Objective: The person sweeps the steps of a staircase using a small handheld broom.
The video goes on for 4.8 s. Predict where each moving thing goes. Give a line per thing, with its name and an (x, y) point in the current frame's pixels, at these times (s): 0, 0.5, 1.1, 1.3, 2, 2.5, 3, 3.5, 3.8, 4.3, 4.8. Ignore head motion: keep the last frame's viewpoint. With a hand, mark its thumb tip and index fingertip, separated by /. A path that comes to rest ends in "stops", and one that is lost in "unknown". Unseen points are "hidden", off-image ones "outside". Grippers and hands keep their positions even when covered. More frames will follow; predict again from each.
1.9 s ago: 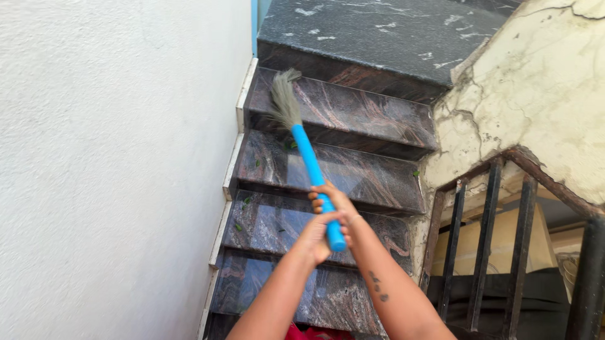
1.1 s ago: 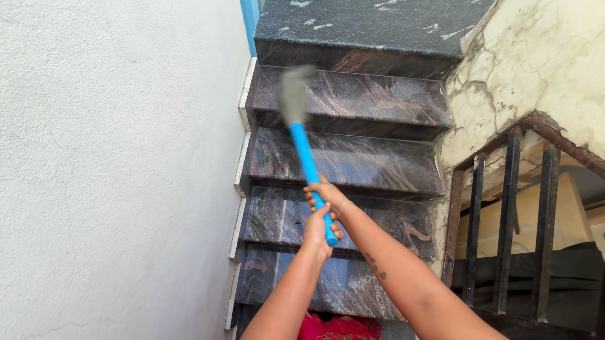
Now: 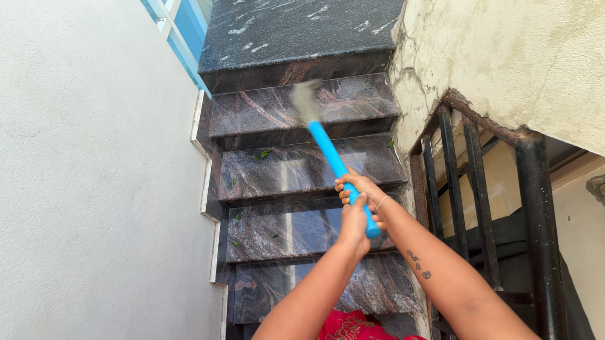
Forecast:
small broom with blue handle: (330, 153) (378, 148) (391, 145) (379, 156) (345, 164) (277, 172) (288, 170) (320, 171) (237, 180) (350, 128) (280, 164)
left hand: (364, 194)/(367, 200) (374, 196)/(374, 201) (406, 198)/(402, 202) (389, 207)/(390, 213) (361, 216)/(365, 224) (299, 221)/(308, 228) (309, 223)/(318, 231) (311, 224)/(315, 235) (268, 224)/(279, 229) (344, 195)/(348, 205) (324, 195)/(336, 201)
right hand: (339, 183)/(339, 169) (365, 178)/(374, 172) (389, 181)/(397, 161) (375, 189)/(383, 175) (345, 205)/(354, 181) (286, 210)/(293, 183) (299, 213)/(311, 188) (310, 208)/(328, 186) (254, 217)/(256, 190) (341, 174)/(360, 146) (304, 191)/(296, 167)

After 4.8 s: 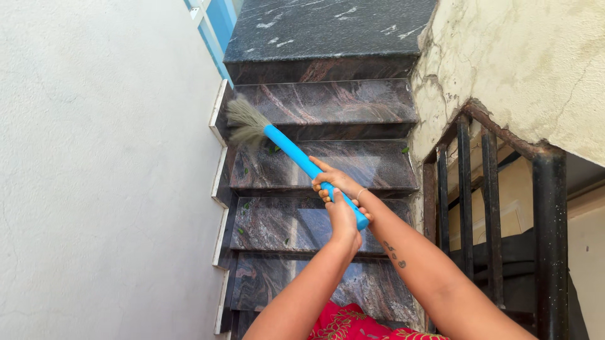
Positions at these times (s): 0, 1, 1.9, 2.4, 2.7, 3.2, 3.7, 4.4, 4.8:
small broom with blue handle: (294, 153) (302, 158) (340, 163) (270, 166) (340, 166) (275, 156) (233, 147) (370, 148) (408, 134)
left hand: (334, 189)/(345, 197) (331, 204)/(332, 211) (340, 221)/(339, 223) (291, 219)/(287, 224) (323, 221)/(320, 226) (242, 201)/(263, 198) (265, 185)/(254, 178) (383, 199)/(382, 192) (409, 199)/(410, 199)
right hand: (315, 183)/(310, 159) (308, 194)/(309, 169) (328, 197)/(328, 186) (277, 198)/(272, 185) (327, 198)/(329, 186) (276, 191)/(265, 172) (250, 166)/(248, 163) (365, 175)/(365, 172) (389, 151)/(391, 153)

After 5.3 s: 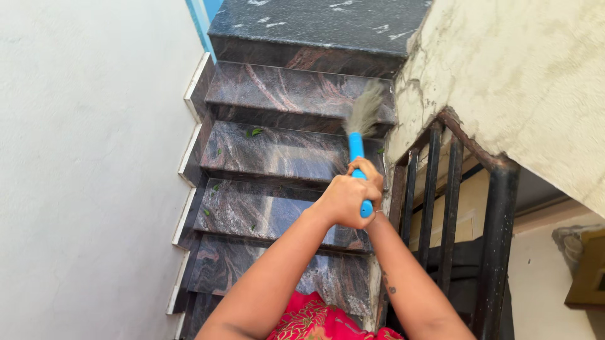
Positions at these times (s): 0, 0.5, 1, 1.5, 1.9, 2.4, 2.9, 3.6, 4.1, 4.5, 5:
small broom with blue handle: (356, 147) (323, 131) (367, 147) (267, 137) (205, 132) (294, 143) (204, 132) (292, 126) (373, 146) (388, 159) (371, 179)
left hand: (371, 212)/(371, 206) (382, 221)/(380, 213) (382, 216)/(388, 215) (295, 191)/(297, 188) (243, 181)/(239, 178) (290, 199)/(285, 197) (235, 179)/(229, 175) (281, 181)/(283, 178) (353, 209)/(355, 203) (385, 219)/(377, 212) (339, 207)/(336, 206)
right hand: (352, 173)/(353, 173) (330, 157)/(336, 158) (369, 170)/(372, 167) (277, 159)/(276, 152) (226, 157)/(223, 153) (299, 169)/(298, 168) (226, 153)/(224, 151) (293, 154)/(291, 154) (351, 175)/(355, 173) (367, 183)/(368, 183) (330, 194)/(335, 192)

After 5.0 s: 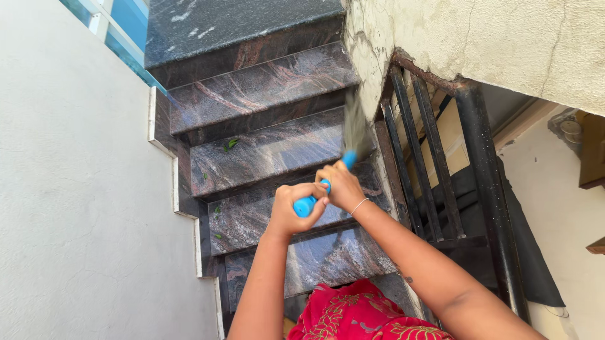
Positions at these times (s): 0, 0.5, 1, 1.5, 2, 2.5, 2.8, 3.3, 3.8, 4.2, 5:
small broom with blue handle: (348, 159) (299, 168) (192, 230) (323, 159) (237, 190) (225, 172) (234, 174) (253, 209) (281, 111) (341, 109) (243, 156)
left hand: (326, 201)/(322, 202) (305, 215)/(299, 215) (295, 232)/(277, 226) (329, 197)/(315, 195) (323, 199)/(310, 202) (314, 180)/(311, 179) (352, 155)/(346, 163) (344, 148)/(343, 156) (428, 151)/(413, 160) (381, 135)/(381, 142) (241, 178)/(250, 181)
right hand: (318, 187)/(321, 183) (295, 197)/(297, 191) (251, 221)/(235, 213) (324, 174)/(324, 170) (263, 196)/(264, 193) (256, 184)/(256, 181) (273, 177)/(276, 171) (283, 202)/(282, 194) (314, 130)/(321, 126) (359, 126)/(359, 110) (258, 185)/(260, 178)

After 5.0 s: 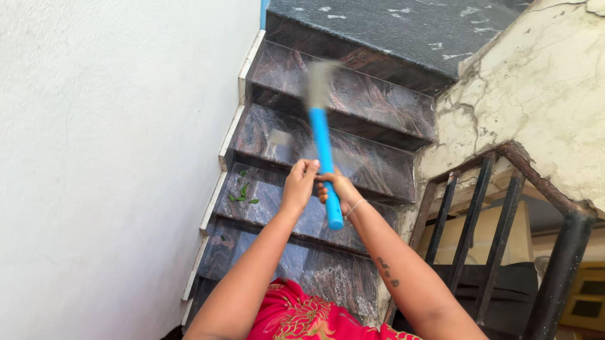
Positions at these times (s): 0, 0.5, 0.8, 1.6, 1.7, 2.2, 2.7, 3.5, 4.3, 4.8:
small broom with blue handle: (322, 142) (402, 133) (383, 139) (369, 137) (397, 144) (427, 165) (403, 135) (427, 173) (418, 169) (390, 174)
left hand: (315, 162)/(317, 169) (316, 174)/(312, 173) (332, 187)/(326, 180) (405, 244)/(401, 214) (418, 251)/(419, 220) (443, 232)/(448, 227) (395, 168)/(400, 162) (406, 227)/(408, 211) (412, 214)/(422, 219) (372, 214)/(380, 221)
right hand: (319, 177)/(321, 171) (430, 160)/(422, 164) (365, 158)/(366, 161) (379, 168)/(378, 173) (393, 170)/(392, 175) (404, 181)/(401, 188) (421, 198)/(414, 186) (393, 179)/(379, 178) (404, 172)/(402, 174) (368, 186)/(372, 187)

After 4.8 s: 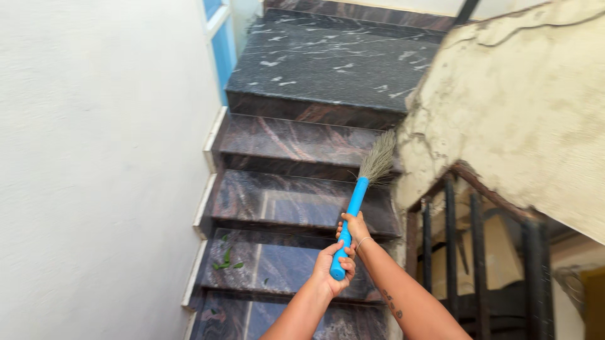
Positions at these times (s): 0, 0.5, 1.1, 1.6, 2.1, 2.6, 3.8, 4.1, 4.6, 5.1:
small broom with blue handle: (356, 198) (251, 194) (325, 195) (321, 192) (282, 186) (390, 183) (344, 198) (378, 202) (332, 213) (221, 222)
left hand: (343, 240)/(352, 246) (266, 238)/(275, 239) (329, 247)/(333, 255) (314, 242)/(317, 249) (317, 225)/(313, 231) (370, 237)/(357, 220) (449, 284)/(424, 284) (366, 232)/(371, 257) (372, 260)/(367, 265) (284, 234)/(281, 245)
right hand: (343, 214)/(348, 214) (254, 212)/(259, 201) (322, 217)/(326, 212) (314, 209)/(319, 209) (290, 198)/(290, 194) (385, 192)/(391, 190) (356, 205)/(347, 190) (371, 223)/(371, 204) (330, 239)/(335, 227) (236, 247)/(235, 237)

